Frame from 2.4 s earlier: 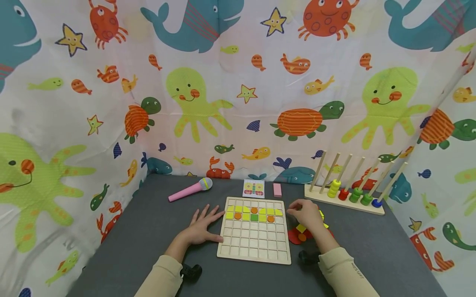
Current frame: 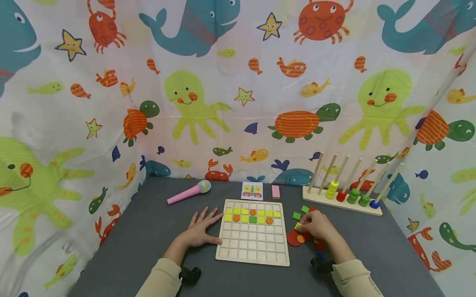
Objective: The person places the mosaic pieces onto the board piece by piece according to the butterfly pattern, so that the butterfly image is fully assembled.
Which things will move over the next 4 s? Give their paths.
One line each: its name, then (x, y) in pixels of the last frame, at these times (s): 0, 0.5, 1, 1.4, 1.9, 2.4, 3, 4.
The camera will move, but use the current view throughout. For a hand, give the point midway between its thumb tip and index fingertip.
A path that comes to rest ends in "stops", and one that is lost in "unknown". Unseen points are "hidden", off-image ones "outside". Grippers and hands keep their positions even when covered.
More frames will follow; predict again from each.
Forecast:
yellow square tile: (298, 227) (279, 221) stops
yellow quarter-circle tile: hidden (318, 215) (318, 215) (317, 214) (317, 214) (317, 214) (310, 207) (256, 212)
right hand: (299, 226) (280, 217) (279, 217) (292, 210) (316, 210) (318, 212) (308, 208) (258, 211)

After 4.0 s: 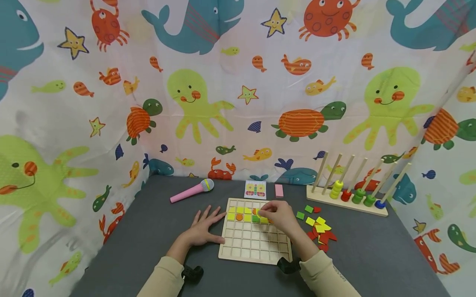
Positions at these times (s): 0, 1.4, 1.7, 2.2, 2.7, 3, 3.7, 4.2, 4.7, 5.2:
yellow quarter-circle tile: (260, 211) (231, 223) stops
yellow square tile: (310, 221) (310, 221) (310, 221) (310, 221) (310, 221) (310, 221) (310, 221) (310, 221) (301, 215) (275, 216)
right hand: (261, 210) (233, 222) (230, 222) (231, 221) (252, 211) (271, 208) (307, 214) (312, 221) (303, 217) (276, 212)

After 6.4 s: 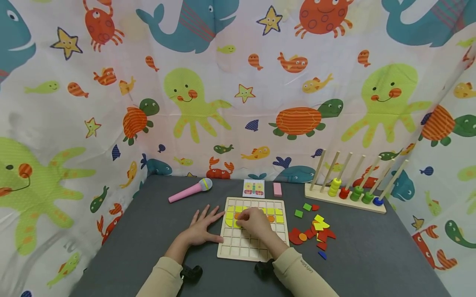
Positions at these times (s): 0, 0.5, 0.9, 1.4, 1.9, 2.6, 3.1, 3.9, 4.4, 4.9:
yellow square tile: (318, 226) (318, 226) (318, 226) (318, 226) (318, 226) (318, 226) (318, 225) (283, 220) (260, 222) (246, 224)
right hand: (238, 220) (239, 219) (253, 213) (282, 210) (310, 216) (319, 224) (320, 226) (285, 217) (263, 219) (249, 220)

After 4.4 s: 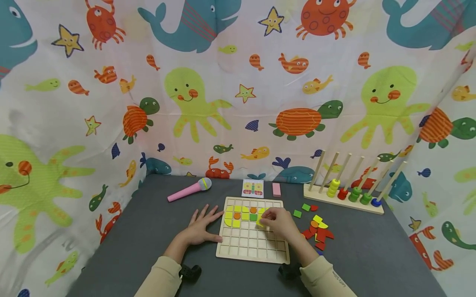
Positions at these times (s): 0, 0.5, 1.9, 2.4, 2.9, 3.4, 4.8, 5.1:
yellow square tile: (260, 222) (246, 224) stops
green square tile: (297, 214) (297, 214) hidden (297, 214) (284, 212) (257, 220) (253, 225) (253, 225)
right hand: (262, 219) (249, 220) (283, 207) (297, 212) (285, 210) (262, 217) (287, 216) (306, 217)

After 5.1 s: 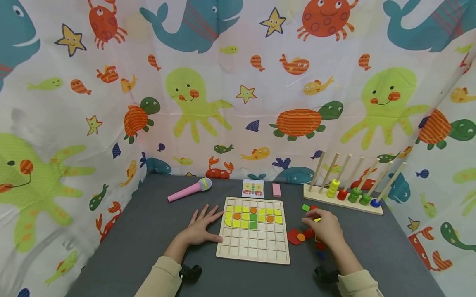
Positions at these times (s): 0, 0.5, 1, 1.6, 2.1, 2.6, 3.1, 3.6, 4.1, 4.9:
yellow quarter-circle tile: (324, 226) (323, 225) (319, 224) (315, 223) (286, 216) (262, 225) (263, 223) (293, 223) stops
yellow square tile: (318, 219) (318, 219) (318, 219) (318, 219) (318, 219) (318, 219) (318, 219) (314, 216) (310, 213) (263, 224)
right hand: (306, 218) (324, 224) (322, 225) (317, 222) (288, 216) (263, 221) (264, 217) (301, 217) (310, 216) (263, 222)

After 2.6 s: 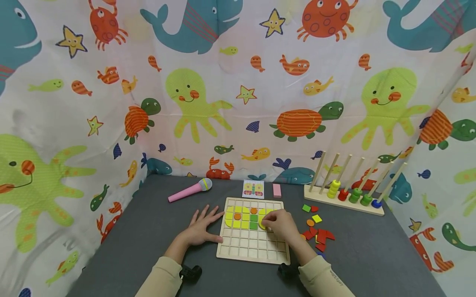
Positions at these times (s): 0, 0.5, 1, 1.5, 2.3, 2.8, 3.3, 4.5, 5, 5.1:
yellow quarter-circle tile: (263, 225) (263, 223) (294, 224) (294, 224) (294, 224) (294, 224) (294, 224) (294, 224) hidden hidden
yellow square tile: (317, 219) (317, 219) (314, 216) (311, 213) (263, 225) stops
yellow square tile: (317, 239) (317, 239) (317, 239) (317, 239) (317, 239) (317, 239) hidden (310, 223) (281, 218) (276, 220)
right hand: (264, 221) (265, 217) (301, 217) (310, 216) (263, 223) (266, 221) (304, 229) (310, 223) (283, 216) (279, 217)

